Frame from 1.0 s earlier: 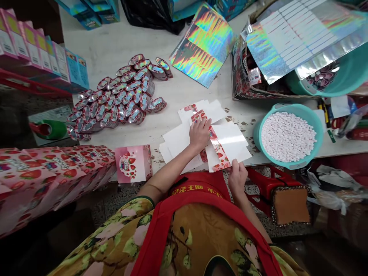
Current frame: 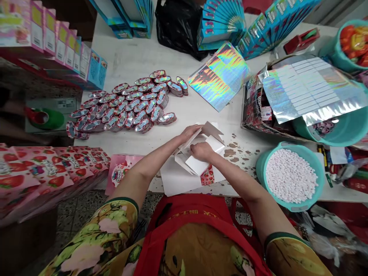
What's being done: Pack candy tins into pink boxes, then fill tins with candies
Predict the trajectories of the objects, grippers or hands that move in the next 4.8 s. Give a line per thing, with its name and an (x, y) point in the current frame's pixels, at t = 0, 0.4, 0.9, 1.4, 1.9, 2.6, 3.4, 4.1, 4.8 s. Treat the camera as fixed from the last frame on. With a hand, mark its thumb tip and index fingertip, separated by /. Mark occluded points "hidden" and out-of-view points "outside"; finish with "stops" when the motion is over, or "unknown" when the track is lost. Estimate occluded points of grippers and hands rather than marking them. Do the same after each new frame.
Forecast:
pink strawberry candy box: (200, 149) (198, 143) (196, 142) (199, 140) (197, 141) (199, 142) (203, 149) (209, 133) (209, 133)
left hand: (202, 132)/(205, 129) (175, 133)/(181, 125) (182, 132)/(181, 128) (184, 129)/(181, 127) (184, 131)/(188, 125) (197, 144)/(197, 125) (200, 147)/(196, 144) (155, 127)/(141, 111) (154, 127)/(146, 114)
right hand: (188, 152)/(194, 152) (187, 139)/(191, 137) (193, 135)/(189, 134) (236, 129)/(240, 118) (201, 137)/(208, 123) (208, 137)/(212, 124) (226, 137)/(221, 138) (229, 146)/(232, 137) (160, 124)/(156, 112)

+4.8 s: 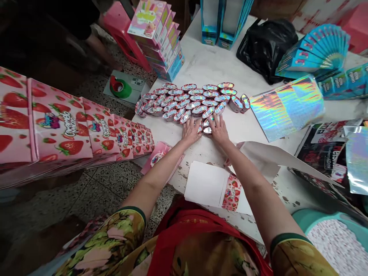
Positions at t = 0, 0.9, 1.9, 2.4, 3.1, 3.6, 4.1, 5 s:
stack of oval candy tins: (194, 123) (251, 171) (249, 153) stops
stack of oval candy tins: (210, 126) (272, 175) (266, 166) stops
stack of oval candy tins: hidden hidden (183, 116) (185, 114) (201, 143) hidden hidden (236, 162)
stack of oval candy tins: hidden hidden (214, 112) (216, 134) (221, 185) (274, 222) (272, 222) (251, 174)
left hand: (201, 132)/(200, 118) (250, 176)/(258, 158) (190, 122)/(184, 111) (181, 114)/(178, 112) (209, 151)/(205, 131) unknown
right hand: (208, 132)/(209, 120) (259, 176)/(275, 168) (202, 117)/(223, 103) unknown

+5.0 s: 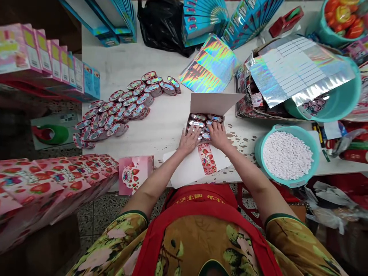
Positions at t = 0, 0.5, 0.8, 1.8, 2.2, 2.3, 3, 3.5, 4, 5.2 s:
pink strawberry candy box: (207, 123) (206, 123) (206, 124) (206, 124) (206, 123) (206, 124) (204, 129) (214, 134) (213, 134) (205, 129)
left hand: (200, 139)/(202, 129) (192, 117)/(188, 110) (190, 119)/(186, 113) (192, 123)/(189, 115) (195, 123)/(191, 117) (193, 122)/(189, 114) (205, 146)/(208, 134) (229, 151)/(217, 130) (213, 151)/(218, 135) unknown

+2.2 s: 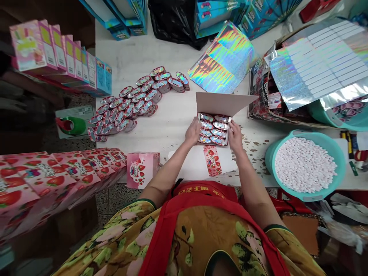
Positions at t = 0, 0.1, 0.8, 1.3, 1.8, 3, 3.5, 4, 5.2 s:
pink strawberry candy box: (214, 124) (213, 125) (212, 132) (224, 140) (223, 140) (215, 133) stops
left hand: (202, 124)/(198, 116) (200, 123)/(196, 113) (211, 148)/(215, 136) (237, 156)/(225, 132) (219, 154)/(225, 138) unknown
right hand: (227, 127)/(228, 120) (228, 125)/(234, 116) (214, 146)/(218, 133) (223, 147)/(217, 135) (224, 150)/(229, 139) (221, 148)/(227, 136) (219, 146)/(226, 134) stops

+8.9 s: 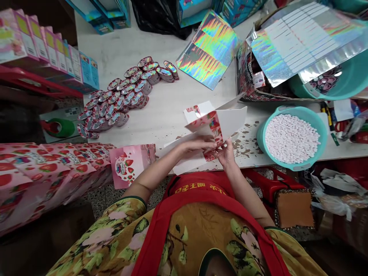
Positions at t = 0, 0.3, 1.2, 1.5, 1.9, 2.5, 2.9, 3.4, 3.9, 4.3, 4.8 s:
pink strawberry candy box: (212, 129) (215, 123) (219, 136) (219, 126) (207, 128) (208, 120) (205, 114) (207, 110) (206, 112) (205, 110) (208, 112)
left hand: (215, 146)/(211, 143) (210, 126)/(205, 111) (219, 127)/(223, 116) (206, 107)/(209, 102) (201, 111)/(203, 114) (184, 122)/(186, 113) (187, 109)/(185, 102) (188, 104)/(186, 96) (195, 105)/(191, 99) (193, 106)/(189, 101) (197, 106)/(195, 102)
right hand: (225, 137)/(220, 140) (220, 138)/(220, 142) (234, 167)/(230, 164) (261, 150)/(264, 141) (198, 135)/(204, 137) (192, 121)/(195, 124) (189, 117)/(193, 115) (193, 103)/(191, 107) (200, 104)/(199, 107) (201, 109)/(199, 109) (211, 109)/(218, 92)

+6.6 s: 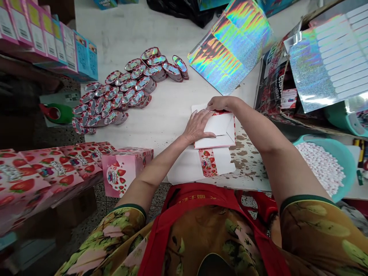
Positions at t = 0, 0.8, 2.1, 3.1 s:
pink strawberry candy box: (214, 129) (214, 128) (213, 134) (219, 120)
left hand: (216, 138)/(213, 114) (221, 132)/(218, 109) (221, 125)/(217, 114) (214, 146)/(215, 136)
right hand: (207, 112)/(207, 115) (230, 138)/(234, 131) (230, 144)/(235, 138) (235, 114)/(238, 109)

